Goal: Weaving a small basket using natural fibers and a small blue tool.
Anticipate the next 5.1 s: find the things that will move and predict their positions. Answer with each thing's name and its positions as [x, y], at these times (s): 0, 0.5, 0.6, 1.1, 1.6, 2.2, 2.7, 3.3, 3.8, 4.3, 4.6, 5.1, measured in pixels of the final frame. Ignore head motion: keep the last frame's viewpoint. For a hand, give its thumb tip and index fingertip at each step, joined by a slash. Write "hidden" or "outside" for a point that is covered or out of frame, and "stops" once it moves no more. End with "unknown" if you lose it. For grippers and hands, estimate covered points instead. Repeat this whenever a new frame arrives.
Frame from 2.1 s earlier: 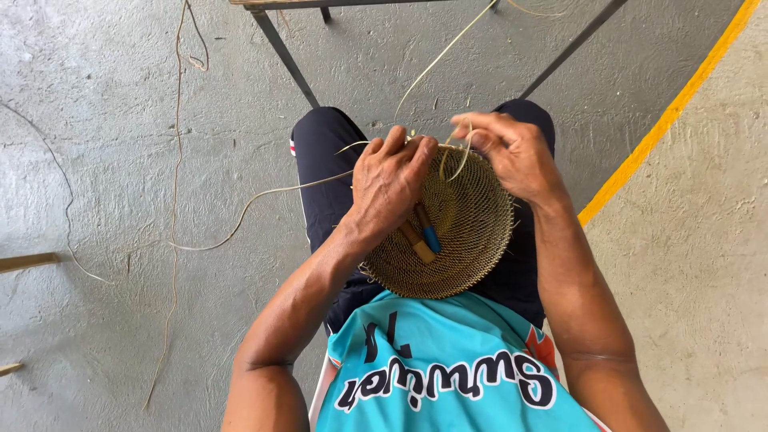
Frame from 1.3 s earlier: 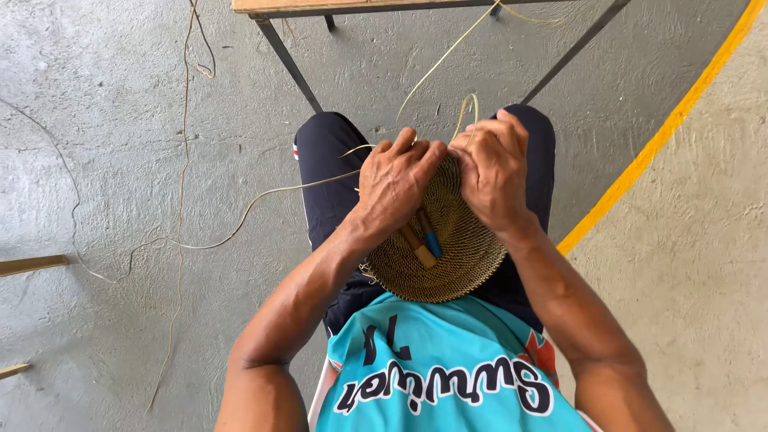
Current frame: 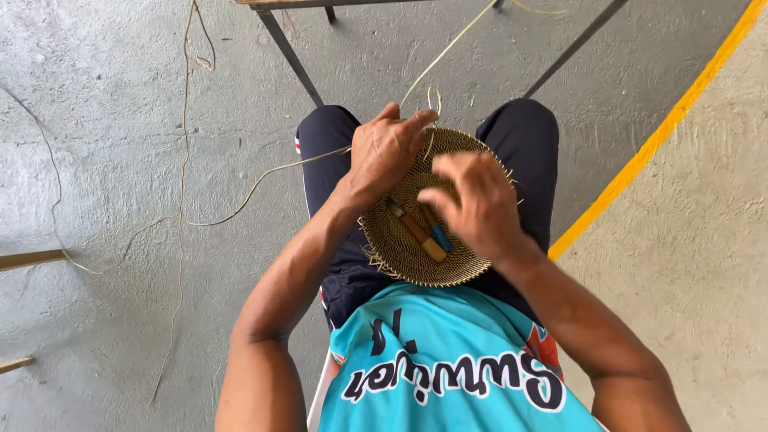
short pale weaving fiber: [433, 110] [428, 182] [440, 186] [446, 157] [459, 166] [459, 167] [459, 168] [456, 164] [447, 155] [453, 87] [427, 152] [430, 165]
left hand: [425, 135]/[435, 117] [420, 135]/[431, 118] [425, 136]/[435, 122] [426, 151]/[438, 116] [427, 148]/[432, 129] [426, 154]/[434, 137] [430, 158]/[432, 142] [430, 157]/[429, 144] [424, 155]/[423, 146] [416, 145]/[423, 127] [417, 145]/[421, 124] [423, 148]/[415, 138]
right hand: [417, 200]/[427, 196] [410, 266]/[409, 258] [432, 265]/[436, 252] [456, 121]/[457, 109] [453, 133]/[451, 129] [454, 134]/[451, 133] [452, 135]/[449, 135] [449, 135]/[445, 138] [440, 146]/[440, 140] [431, 146]/[435, 132] [430, 163]/[441, 163] [424, 202]/[413, 195]

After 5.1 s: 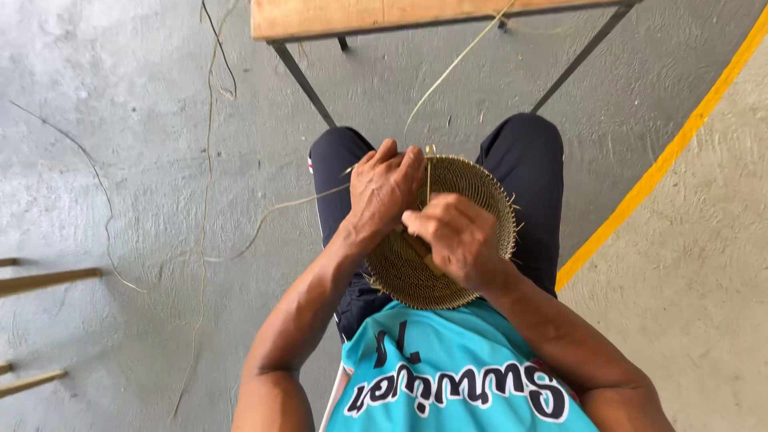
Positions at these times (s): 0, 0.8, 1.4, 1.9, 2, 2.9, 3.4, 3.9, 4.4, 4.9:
short pale weaving fiber: [428, 182] [445, 172] [448, 172] [451, 175] [451, 173] [440, 120] [428, 173] [423, 196] [440, 179] [453, 191]
left hand: [425, 164]/[417, 155] [410, 164]/[410, 152] [412, 166]/[410, 161] [413, 168]/[410, 160] [413, 168]/[412, 162] [414, 167]/[416, 155] [416, 162]/[412, 155] [420, 162]/[408, 164] [409, 172]/[414, 157] [417, 185]/[416, 163]
right hand: [425, 218]/[412, 212] [440, 135]/[438, 125] [441, 135]/[441, 130] [436, 146]/[436, 138] [438, 148]/[438, 146] [430, 174]/[433, 164] [429, 203]/[435, 187] [425, 246]/[406, 236] [456, 147]/[454, 129] [448, 146]/[448, 144]

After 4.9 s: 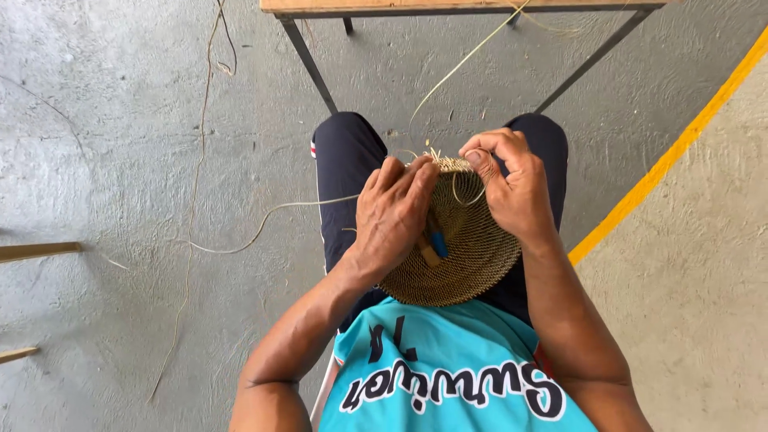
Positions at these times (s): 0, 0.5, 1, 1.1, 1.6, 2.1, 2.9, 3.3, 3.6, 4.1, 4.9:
short pale weaving fiber: [468, 199] [462, 203] [459, 185] [454, 177] [456, 164] [443, 182] [450, 200] [461, 199] [458, 204] [457, 195] [453, 193]
left hand: [431, 190]/[433, 168] [431, 189]/[431, 169] [427, 183]/[431, 162] [424, 176]/[432, 149] [430, 162]/[433, 152] [435, 162]/[429, 155] [431, 177]/[422, 173] [425, 194]/[433, 169] [426, 196]/[433, 168] [426, 196]/[433, 163] [424, 184]/[417, 171]
right hand: [467, 153]/[467, 150] [458, 161]/[458, 158] [449, 163]/[448, 154] [457, 167]/[460, 153] [434, 192]/[446, 184] [444, 201]/[443, 197] [480, 196]/[484, 187] [463, 152]/[464, 144] [455, 163]/[457, 157] [450, 160]/[452, 156] [448, 162]/[450, 157]

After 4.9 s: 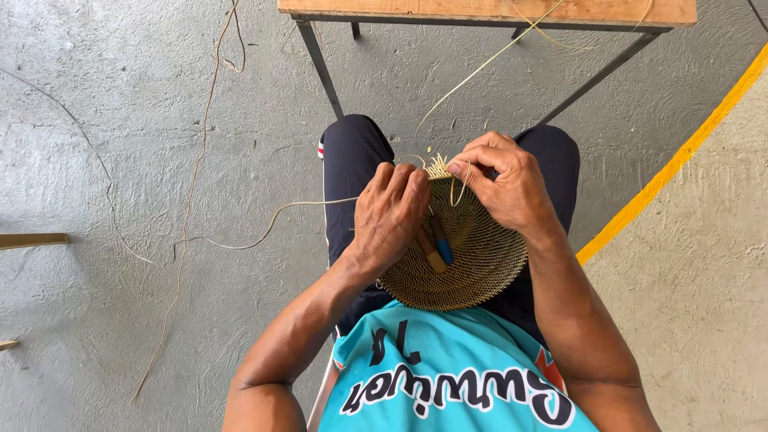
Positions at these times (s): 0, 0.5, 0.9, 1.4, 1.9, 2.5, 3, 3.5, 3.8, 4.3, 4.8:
short pale weaving fiber: [457, 197] [459, 185] [456, 171] [448, 163] [444, 196] [450, 211] [445, 227] [441, 220] [445, 220] [444, 219] [474, 181]
long trailing fiber strand: [280, 210] [278, 209] [284, 201] [281, 202] [284, 207] [260, 176] [301, 203] [293, 215] [295, 205] [290, 194] [276, 201]
left hand: [428, 186]/[423, 173] [426, 180]/[421, 167] [431, 171]/[431, 156] [433, 165]/[423, 161] [437, 170]/[418, 169] [442, 167]/[428, 155] [432, 191]/[412, 185] [433, 191]/[412, 187] [437, 188]/[437, 174] [435, 186]/[444, 167] [438, 198]/[455, 164]
right hand: [454, 165]/[456, 160] [447, 160]/[444, 156] [463, 180]/[465, 169] [441, 184]/[446, 180] [436, 236]/[436, 235] [487, 156]/[493, 142] [468, 180]/[483, 176] [469, 178]/[487, 175] [477, 182]/[487, 175] [458, 189]/[477, 164] [500, 145]/[507, 136]

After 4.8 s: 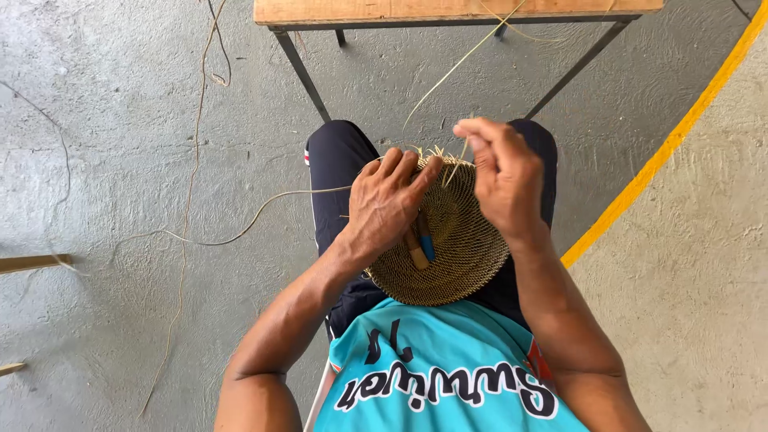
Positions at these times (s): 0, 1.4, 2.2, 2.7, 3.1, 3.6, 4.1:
short pale weaving fiber: [455, 168] [452, 184] [450, 181] [443, 166] [445, 131] [432, 179] [430, 185]
left hand: [424, 189]/[439, 155] [421, 190]/[424, 167] [421, 186]/[422, 168] [416, 170]/[418, 152] [415, 169]/[423, 147] [423, 175]/[422, 161] [420, 175]/[415, 167]
right hand: [477, 132]/[483, 122] [446, 155]/[453, 148] [442, 158]/[444, 158] [444, 173]/[446, 158] [433, 156]/[439, 153] [428, 204]/[435, 185] [434, 219]/[428, 212]

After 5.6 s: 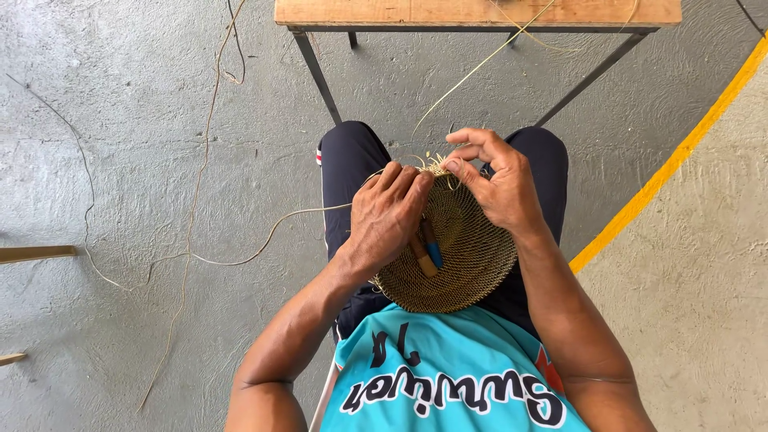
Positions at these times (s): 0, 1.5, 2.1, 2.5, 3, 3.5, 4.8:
small woven basket: [445, 242] [448, 245] [447, 242] [447, 242] [446, 242] [449, 245] [445, 219]
short pale weaving fiber: [451, 181] [440, 174] [439, 188] [448, 174] [448, 177] [441, 171] [462, 149]
long trailing fiber strand: [278, 222] [284, 222] [287, 218] [293, 213] [282, 216] [289, 214] [291, 197]
small blue-handled tool: [432, 247] [432, 247] [432, 247] [432, 247] [432, 247] [432, 247] [437, 216]
left hand: [426, 190]/[429, 173] [426, 182]/[425, 170] [428, 181]/[421, 175] [424, 184]/[426, 166] [427, 183]/[426, 170] [431, 188]/[430, 176] [420, 159]/[413, 155]
right hand: [447, 163]/[450, 141] [435, 188]/[439, 181] [440, 220]/[442, 216] [450, 154]/[449, 142] [446, 159]/[450, 152] [447, 163]/[449, 162] [430, 228]/[440, 208]

